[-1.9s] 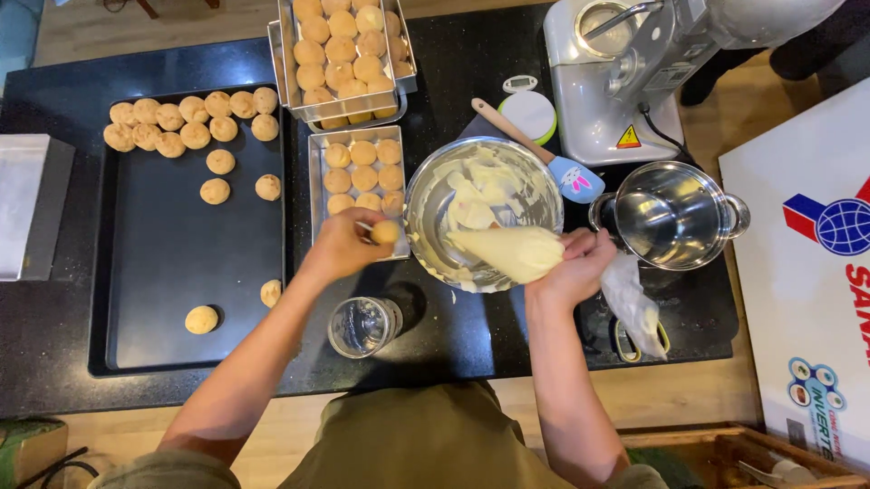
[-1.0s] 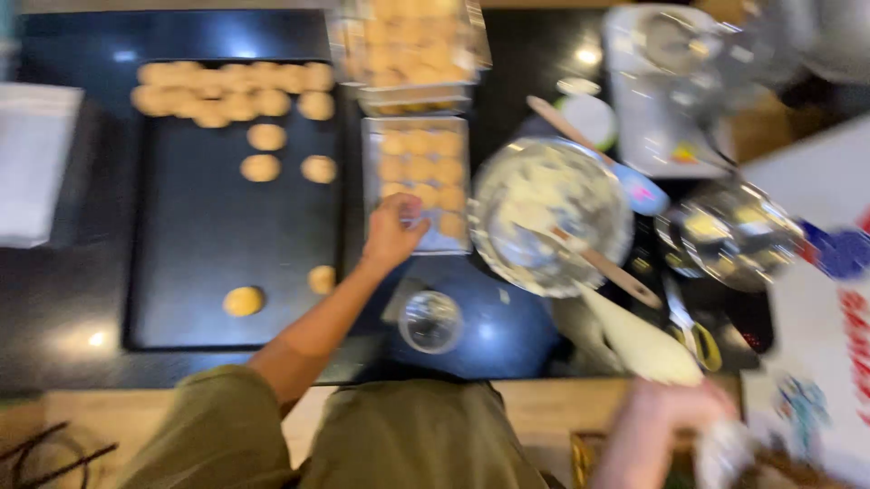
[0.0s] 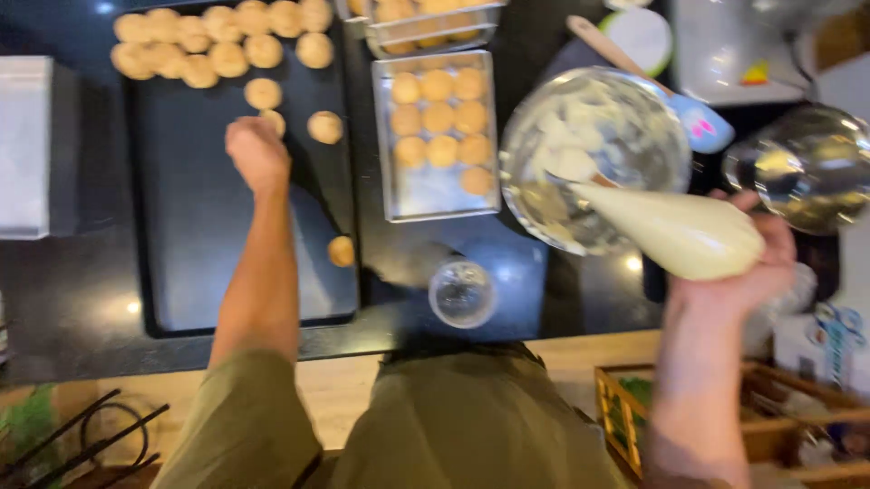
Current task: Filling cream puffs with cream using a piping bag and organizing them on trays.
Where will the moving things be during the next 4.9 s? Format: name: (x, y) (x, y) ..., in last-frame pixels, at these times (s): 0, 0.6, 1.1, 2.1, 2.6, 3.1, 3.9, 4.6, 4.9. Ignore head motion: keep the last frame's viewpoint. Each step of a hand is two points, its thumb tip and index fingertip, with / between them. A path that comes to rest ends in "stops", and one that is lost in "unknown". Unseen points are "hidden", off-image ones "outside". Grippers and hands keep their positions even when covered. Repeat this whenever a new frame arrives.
cream-filled piping bag: (680, 232) (662, 253) (678, 271) (665, 275) (671, 258) (692, 257) (687, 256) (725, 246) (711, 245)
golden cream puff: (270, 125) (552, 229) (568, 243) (569, 249) (555, 238) (507, 184) (465, 198) (456, 193) (456, 193)
left hand: (265, 121)/(264, 124) (541, 232)/(553, 207) (571, 262)/(567, 225) (575, 267)/(568, 229) (548, 238)/(554, 220) (512, 189)/(502, 170) (466, 212)/(472, 186) (339, 136)/(336, 130) (342, 128)/(336, 121)
right hand: (764, 244)/(755, 242) (801, 232)/(774, 275) (830, 235)/(784, 282) (794, 237)/(760, 280) (786, 233)/(766, 270) (792, 249)/(781, 277) (794, 249)/(772, 276) (818, 244)/(829, 229) (801, 246)/(799, 245)

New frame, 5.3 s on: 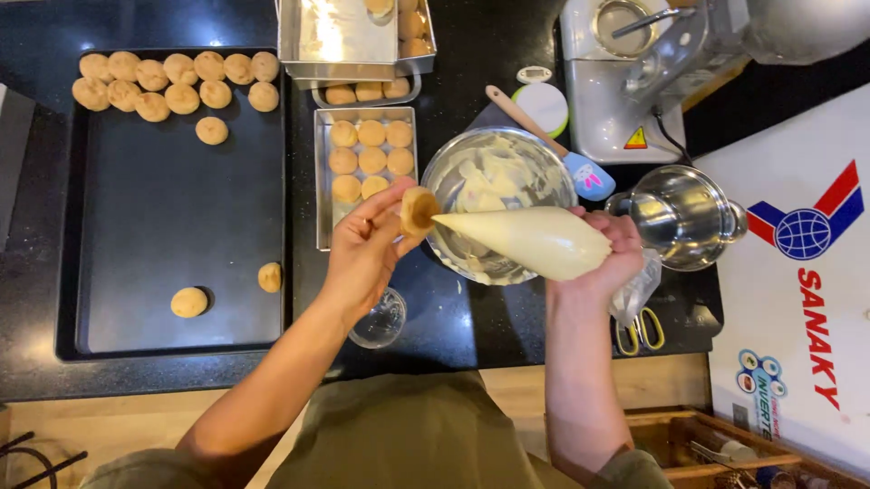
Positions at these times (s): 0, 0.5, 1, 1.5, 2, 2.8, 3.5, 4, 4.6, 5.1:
cream-filled piping bag: (537, 240) (551, 274) (546, 285) (544, 288) (543, 288) (558, 266) (570, 272) (570, 272) (539, 176) (535, 180)
golden cream puff: (419, 211) (455, 253) (459, 272) (458, 270) (455, 267) (426, 224) (408, 201) (366, 228) (362, 222) (358, 217)
left hand: (404, 217)/(409, 185) (451, 269)/(452, 225) (463, 289)/(462, 242) (460, 288)/(460, 241) (456, 285)/(458, 240) (423, 217)/(431, 204) (425, 200)/(410, 191) (374, 234)/(360, 213) (553, 195)/(545, 110) (573, 109)/(580, 153)
right hand: (629, 222)/(610, 245) (666, 244)/(640, 281) (651, 244)/(630, 286) (648, 245)/(627, 287) (645, 244)/(624, 284) (636, 255)/(628, 278) (650, 260)/(642, 285) (649, 255)/(640, 281) (517, 156)/(528, 142) (530, 174)/(534, 135)

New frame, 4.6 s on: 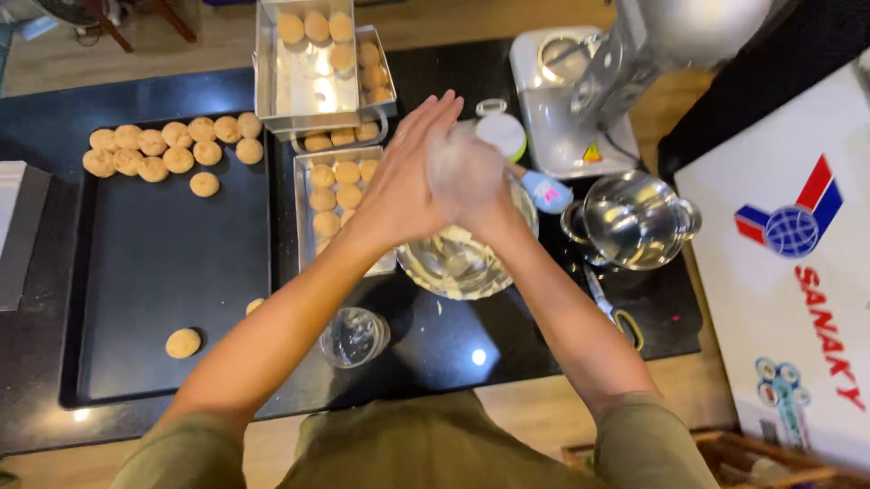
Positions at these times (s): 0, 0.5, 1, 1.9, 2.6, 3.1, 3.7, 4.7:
cream-filled piping bag: (465, 174) (461, 176) (528, 243) (609, 316) (560, 261) (542, 245) (527, 249) (539, 250)
golden cream puff: (204, 185) (204, 185) (204, 185) (236, 180) (408, 207) (449, 228) (439, 237) (407, 232)
left hand: (473, 186)/(454, 115) (473, 111)/(491, 148) (425, 174)/(414, 135) (234, 179)/(234, 190) (395, 210)/(404, 190) (447, 246)/(446, 208) (442, 253)/(438, 217) (402, 228)/(410, 215)
right hand: (447, 160)/(459, 149) (460, 174)/(462, 143) (582, 205)/(565, 224) (699, 351)/(657, 313) (665, 262)/(618, 261) (649, 226)/(602, 251) (618, 208)/(590, 244) (625, 235)/(601, 256)

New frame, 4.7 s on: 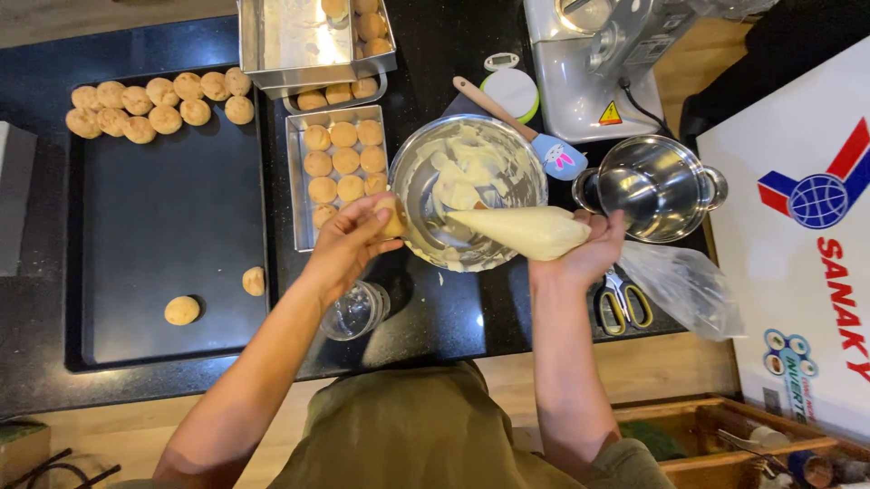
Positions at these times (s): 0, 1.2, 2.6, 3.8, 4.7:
cream-filled piping bag: (530, 231) (541, 249) (535, 252) (543, 231) (521, 225)
golden cream puff: (387, 216) (343, 225) (342, 235) (339, 242) (339, 242)
golden cream puff: (181, 310) (181, 310) (181, 310) (181, 310) (198, 283)
left hand: (381, 213)/(391, 198) (350, 228)/(338, 217) (336, 242)/(333, 225) (252, 292)/(225, 281) (196, 282)/(188, 279)
right hand: (622, 214)/(596, 237) (626, 232)/(604, 258) (618, 233)/(598, 260) (614, 209)/(592, 185) (606, 204)/(572, 208)

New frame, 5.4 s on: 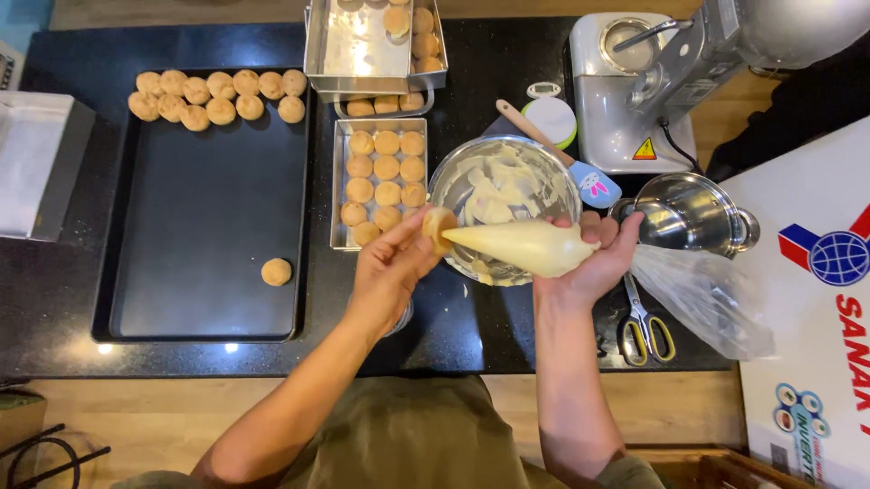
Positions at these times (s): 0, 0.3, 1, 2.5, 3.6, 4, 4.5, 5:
cream-filled piping bag: (530, 246) (530, 251) (525, 253) (570, 261) (582, 239) stops
golden cream puff: (439, 228) (443, 235) (443, 234) (420, 204) (414, 117) (379, 31) stops
cream-smeared cream puff: (396, 20) (396, 20) (396, 20) (396, 20) (396, 20) (396, 20) (410, 36) (399, 50)
left hand: (421, 240)/(430, 210) (442, 254)/(440, 216) (445, 253)/(442, 214) (431, 207)/(423, 188) (422, 122)/(419, 104) (388, 31)/(369, 8) (392, 47)/(419, 26) (381, 54)/(408, 40)
right hand: (647, 222)/(601, 252) (646, 211)/(602, 249) (625, 211)/(596, 250) (660, 251)/(631, 273) (669, 227)/(642, 235) (671, 224)/(641, 247) stops

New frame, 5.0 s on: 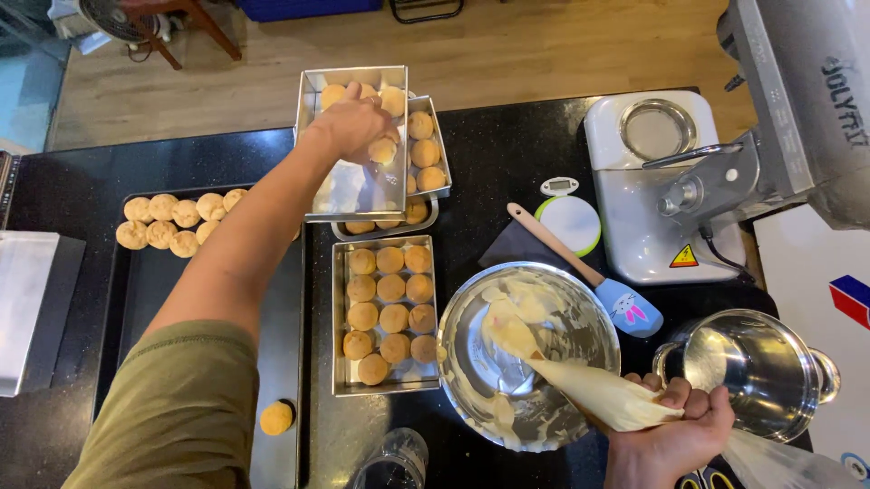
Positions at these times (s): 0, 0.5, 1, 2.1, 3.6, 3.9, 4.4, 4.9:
cream-filled piping bag: (609, 397) (607, 377) (597, 473) outside (628, 409) (607, 392) (506, 487) outside
golden cream puff: (276, 418) (276, 418) (276, 418) (276, 418) (259, 420) (265, 417) outside outside
cream-smeared cream puff: (382, 148) (402, 197) (479, 460) (358, 175) (348, 144) (348, 144) hidden hidden
left hand: (362, 155)/(392, 135) (402, 225)/(405, 188) (479, 465)/(478, 406) (368, 196)/(340, 161) (265, 430)/(250, 412) (261, 420)/(257, 413) outside/(318, 478) outside
right hand: (726, 395)/(687, 419) (742, 381)/(694, 403) outside outside (752, 413)/(719, 443) (723, 388)/(695, 417) (647, 465)/outside outside

